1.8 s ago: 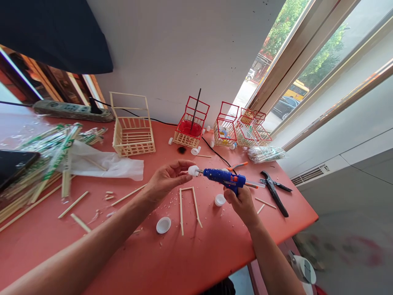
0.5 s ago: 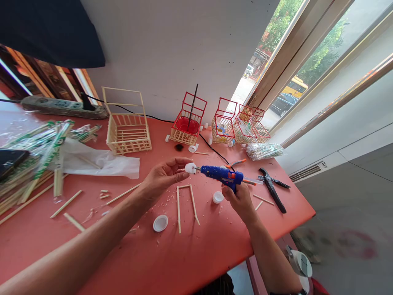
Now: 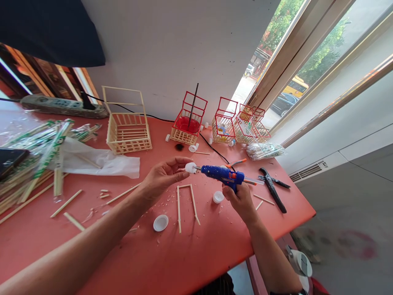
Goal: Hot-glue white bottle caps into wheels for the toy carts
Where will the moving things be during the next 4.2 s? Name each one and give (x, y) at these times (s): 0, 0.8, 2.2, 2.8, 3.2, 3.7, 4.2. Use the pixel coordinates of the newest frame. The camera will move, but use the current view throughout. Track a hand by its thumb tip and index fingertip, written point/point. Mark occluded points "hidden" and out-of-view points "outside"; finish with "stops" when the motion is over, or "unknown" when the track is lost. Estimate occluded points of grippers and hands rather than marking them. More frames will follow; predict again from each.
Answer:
blue hot glue gun: (223, 175) (223, 175) (234, 171) stops
left hand: (192, 171)/(192, 162) (192, 171)/(192, 162) (186, 165)/(192, 159) (189, 170)/(187, 160) (191, 172)/(190, 163) (195, 179)/(194, 168) (188, 173)/(187, 165)
right hand: (221, 183)/(228, 196) (221, 184)/(227, 195) (233, 179)/(236, 194) stops

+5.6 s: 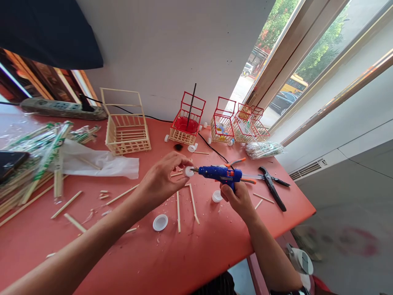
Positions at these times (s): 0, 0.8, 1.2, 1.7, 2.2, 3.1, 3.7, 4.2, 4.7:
right hand: (221, 183)/(226, 195) (221, 183)/(222, 194) (221, 183)/(223, 195) (220, 183)/(223, 194) (221, 183)/(225, 195) (220, 183)/(221, 194) (220, 183)/(220, 193) (219, 184)/(220, 195) (219, 183)/(218, 191)

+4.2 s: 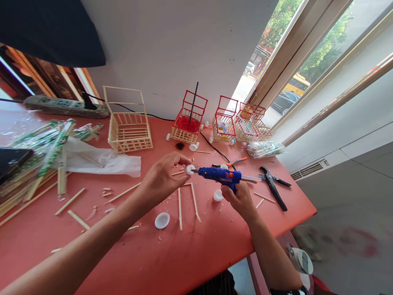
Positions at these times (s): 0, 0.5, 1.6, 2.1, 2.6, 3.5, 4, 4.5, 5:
blue hot glue gun: (220, 175) (222, 174) (221, 174) (221, 173) (220, 176) (221, 174) (240, 169) (251, 163) (231, 174)
left hand: (191, 172)/(191, 167) (192, 173)/(192, 168) (193, 172)/(192, 168) (192, 171)/(191, 166) (192, 172)/(191, 167) (192, 172)/(191, 165) (189, 169)/(189, 158) stops
right hand: (220, 183)/(221, 194) (220, 182)/(219, 190) (220, 183)/(221, 193) (221, 183)/(221, 191) (219, 184)/(221, 192) (220, 183)/(223, 193) (242, 180)/(237, 192) (254, 172)/(241, 184) (233, 183)/(233, 196)

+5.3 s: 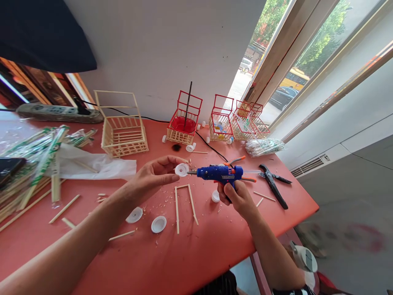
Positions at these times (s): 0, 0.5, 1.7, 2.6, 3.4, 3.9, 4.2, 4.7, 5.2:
right hand: (224, 182)/(226, 198) (226, 182)/(212, 190) (221, 185)/(217, 194) (221, 184)/(221, 195) (221, 185)/(224, 197) stops

